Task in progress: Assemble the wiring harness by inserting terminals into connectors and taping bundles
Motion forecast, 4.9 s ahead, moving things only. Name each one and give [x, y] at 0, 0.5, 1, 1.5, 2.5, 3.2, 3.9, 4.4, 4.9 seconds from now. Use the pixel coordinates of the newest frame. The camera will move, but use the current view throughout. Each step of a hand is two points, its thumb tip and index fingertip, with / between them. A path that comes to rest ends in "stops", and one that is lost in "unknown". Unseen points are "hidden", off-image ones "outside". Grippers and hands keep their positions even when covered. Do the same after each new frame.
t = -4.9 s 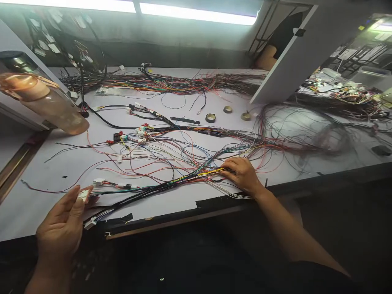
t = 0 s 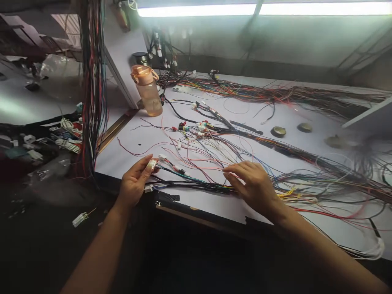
thin red wire: [208, 169] [183, 163] [176, 162] [167, 165] [148, 160] [152, 170] [152, 175] stops
right hand: [227, 175]/[224, 173] [189, 164]/[189, 166] [182, 160]/[182, 162] [174, 166]/[174, 169] [158, 160]/[157, 162] [163, 170]/[163, 173] [162, 174]/[162, 176] stops

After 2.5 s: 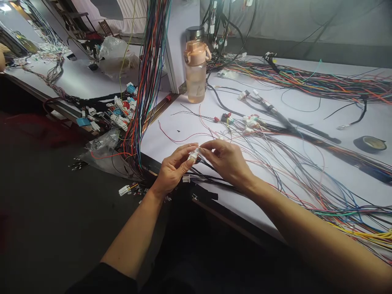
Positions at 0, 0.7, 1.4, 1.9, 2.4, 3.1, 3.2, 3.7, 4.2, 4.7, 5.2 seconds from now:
thin red wire: [201, 149] [206, 161] [204, 166] [202, 164] [202, 164] [197, 164] [197, 164] [196, 165] [198, 166] [202, 171] [211, 175]
left hand: [193, 162]/[197, 149] [193, 161]/[195, 148] [191, 158]/[195, 149] [191, 157]/[195, 149] [191, 158]/[194, 149] [192, 160]/[194, 149] [193, 160]/[194, 149] [193, 162]/[193, 151] [194, 163]/[193, 150] [191, 157]/[192, 147] [190, 154]/[191, 145]
right hand: [202, 150]/[200, 152] [209, 162]/[207, 165] [208, 167]/[206, 169] [207, 166]/[204, 169] [207, 165]/[203, 168] [199, 163]/[197, 164] [200, 163]/[198, 164] [199, 164]/[196, 164] [202, 164]/[198, 166] [209, 176]/[206, 173] [220, 178]/[220, 163]

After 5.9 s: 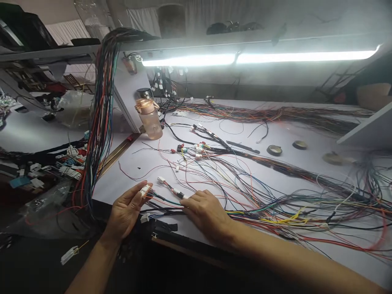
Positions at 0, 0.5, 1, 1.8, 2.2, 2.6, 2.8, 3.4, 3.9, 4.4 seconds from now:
black cable branch with small white connector: [192, 129] [192, 129] [192, 129] [187, 132] [186, 138] [185, 138] [187, 134] [190, 134] stops

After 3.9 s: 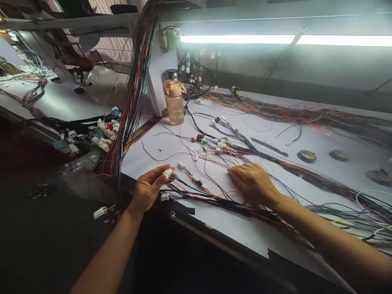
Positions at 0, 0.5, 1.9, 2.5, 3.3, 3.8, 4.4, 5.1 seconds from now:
thin red wire: [156, 159] [156, 159] [156, 159] [156, 159] [156, 159] [156, 159] [152, 158] [163, 164]
right hand: [231, 174]/[229, 175] [220, 173]/[218, 173] [222, 174]/[220, 175] [218, 177]/[216, 177] [229, 174]/[227, 175] [226, 182]/[222, 180] [233, 172]/[229, 172] [227, 155]/[229, 159]

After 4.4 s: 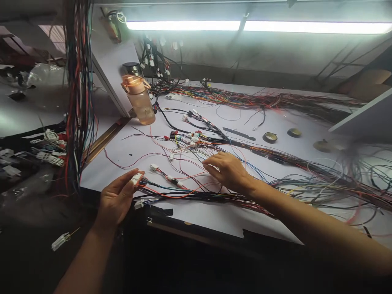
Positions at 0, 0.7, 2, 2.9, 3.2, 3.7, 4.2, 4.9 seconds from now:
white connector with attached wire bundle: [137, 178] [135, 181] [136, 180] [136, 181] [135, 182] [135, 181] [134, 185] [134, 186]
thin red wire: [121, 167] [129, 171] [246, 152] [184, 159] [186, 162] [201, 173] [177, 175] [155, 177]
left hand: [133, 181]/[135, 172] [132, 186]/[136, 174] [132, 184]/[134, 174] [132, 185]/[134, 174] [132, 185]/[135, 173] [133, 185]/[135, 173] [132, 189]/[135, 178] [132, 190]/[135, 179]
right hand: [206, 166]/[204, 166] [197, 150]/[201, 153] [253, 139]/[256, 138] [185, 162]/[185, 162] [189, 162]/[193, 166] [203, 173]/[206, 176] [175, 177]/[178, 178] [151, 183]/[151, 186]

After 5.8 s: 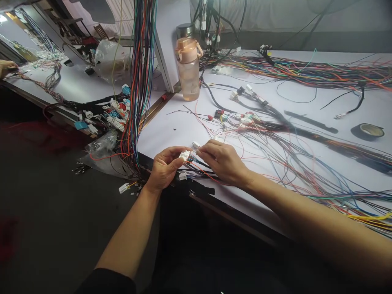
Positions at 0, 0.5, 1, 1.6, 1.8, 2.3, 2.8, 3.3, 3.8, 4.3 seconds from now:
thin red wire: [197, 151] [358, 81] hidden [200, 165] [198, 163] [196, 162] [195, 162] [195, 162] [194, 161] [191, 159]
right hand: [200, 152]/[199, 158] [378, 74]/[352, 92] outside [202, 165]/[207, 179] [199, 165]/[203, 178] [199, 164]/[200, 174] [198, 163]/[198, 170] [197, 162]/[197, 171] [196, 162]/[197, 170] [193, 161]/[194, 167]

